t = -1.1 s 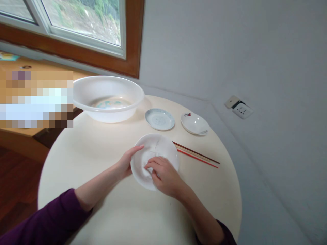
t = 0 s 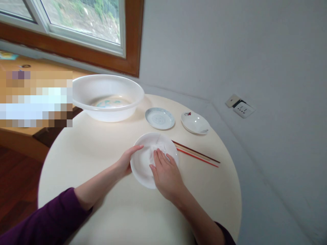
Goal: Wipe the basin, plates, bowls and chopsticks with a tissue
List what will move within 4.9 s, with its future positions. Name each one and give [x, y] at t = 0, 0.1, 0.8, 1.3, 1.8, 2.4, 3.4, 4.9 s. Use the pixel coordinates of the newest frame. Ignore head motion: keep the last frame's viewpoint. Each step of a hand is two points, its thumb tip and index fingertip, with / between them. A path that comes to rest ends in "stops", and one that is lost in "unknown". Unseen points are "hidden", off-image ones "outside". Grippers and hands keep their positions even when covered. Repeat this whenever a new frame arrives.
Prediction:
plain white bowl: [154, 161] [155, 160] [155, 160] [155, 160] [154, 160] [150, 156] [144, 150] [143, 152]
white tissue: [158, 152] [159, 153] [145, 168] [146, 164] [146, 164] [144, 162] [143, 157] [143, 159]
left hand: [144, 147]/[151, 146] [144, 147]/[151, 146] [144, 145]/[151, 145] [143, 145]/[151, 146] [143, 145]/[150, 145] [137, 144]/[146, 141] [127, 138]/[136, 134] [125, 139]/[137, 134]
right hand: [152, 165]/[153, 152] [153, 164]/[154, 151] [143, 172]/[143, 162] [136, 182]/[136, 163] [143, 180]/[136, 164] [146, 179]/[135, 163] [147, 168]/[137, 164] [144, 172]/[136, 167]

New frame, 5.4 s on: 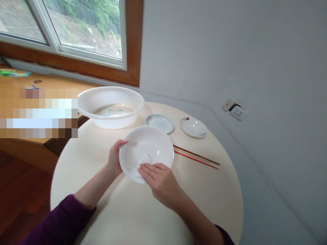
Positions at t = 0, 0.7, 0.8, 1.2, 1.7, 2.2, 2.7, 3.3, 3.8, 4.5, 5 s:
plain white bowl: [146, 154] [146, 154] [146, 156] [149, 160] [153, 164] [156, 167] [159, 173] [149, 155] [147, 153] [147, 149] [151, 151]
white tissue: [145, 163] [143, 162] [142, 163] [140, 162] [137, 157] [141, 155] [159, 145] [168, 149] [173, 166] [163, 173] [167, 169]
left hand: [129, 143]/[140, 139] [129, 143]/[139, 138] [128, 143]/[138, 139] [133, 145]/[142, 142] [137, 147]/[144, 151] [137, 146]/[151, 154] [150, 153]/[155, 148] [137, 144]/[142, 138] [131, 142]/[137, 137] [132, 143]/[138, 139] [139, 145]/[145, 142]
right hand: [146, 176]/[138, 171] [146, 176]/[137, 172] [145, 177]/[135, 172] [140, 183]/[129, 166] [136, 187]/[128, 162] [133, 181]/[132, 159] [151, 162]/[151, 146] [163, 159]/[159, 160] [166, 158]/[172, 172] [166, 162]/[170, 168] [169, 164]/[173, 157]

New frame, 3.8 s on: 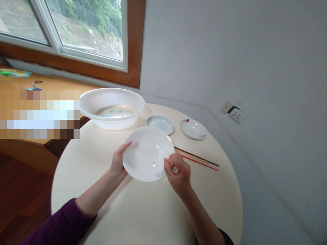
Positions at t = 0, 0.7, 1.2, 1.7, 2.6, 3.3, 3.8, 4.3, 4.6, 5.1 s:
plain white bowl: [149, 154] [148, 150] [152, 152] [152, 158] [149, 160] [151, 165] [151, 166] stops
white tissue: [174, 167] [165, 174] [168, 170] [167, 173] [161, 176] [167, 177] [169, 177] stops
left hand: [133, 143]/[138, 138] [133, 144]/[140, 140] [140, 146]/[146, 143] [150, 156]/[149, 151] [151, 153]/[147, 153] [152, 156]/[149, 155] stops
right hand: [167, 159]/[174, 173] [167, 163]/[171, 169] [171, 165]/[175, 158] [166, 175]/[176, 157] [160, 181]/[171, 158] [167, 179]/[178, 155] [169, 177]/[178, 153] stops

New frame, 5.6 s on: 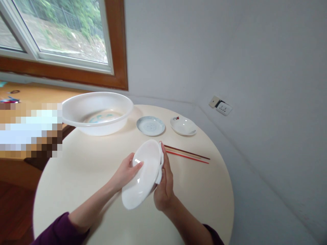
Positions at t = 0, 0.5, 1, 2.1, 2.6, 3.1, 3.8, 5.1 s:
plain white bowl: [142, 174] [141, 179] [141, 187] [142, 194] [137, 191] [135, 173] [137, 175] [136, 155]
white tissue: [160, 170] [160, 163] [159, 154] [149, 154] [148, 156] hidden hidden [158, 170]
right hand: [161, 171]/[165, 148] [162, 164]/[160, 143] [163, 158]/[153, 142] [153, 154]/[141, 163] [147, 155]/[137, 163] [149, 167]/[137, 168] [153, 157]/[139, 162] [157, 153]/[154, 162]

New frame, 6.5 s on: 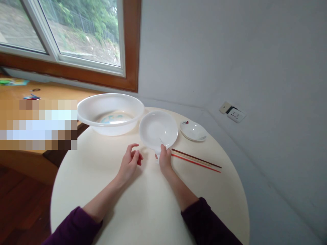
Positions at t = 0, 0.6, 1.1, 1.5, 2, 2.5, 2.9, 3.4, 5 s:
plain white bowl: [158, 131] [160, 123] stops
white tissue: [158, 154] [157, 141] stops
right hand: [161, 144]/[160, 148] [161, 135]/[159, 137] [161, 134]/[159, 136] [161, 133]/[158, 135] [162, 133]/[158, 135] [161, 133]/[158, 136] [162, 133]/[158, 136] [162, 133]/[158, 136] [157, 136]/[153, 143]

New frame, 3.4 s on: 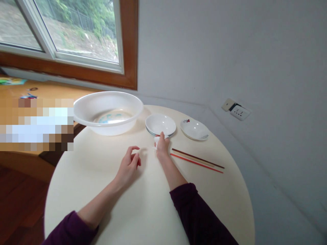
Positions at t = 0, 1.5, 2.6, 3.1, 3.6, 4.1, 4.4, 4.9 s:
white tissue: [157, 142] [155, 142] [196, 134] [221, 133] hidden hidden hidden hidden
white dish with red flower motif: [194, 129] [194, 129] [194, 129] [194, 129] [194, 129] [194, 129] [196, 129] [201, 128]
right hand: [162, 133]/[158, 136] [157, 135]/[152, 143] [208, 121]/[196, 128] [232, 135]/[222, 129] [187, 138]/[190, 137] [189, 137]/[191, 138] [190, 135]/[192, 138] [198, 133]/[196, 138]

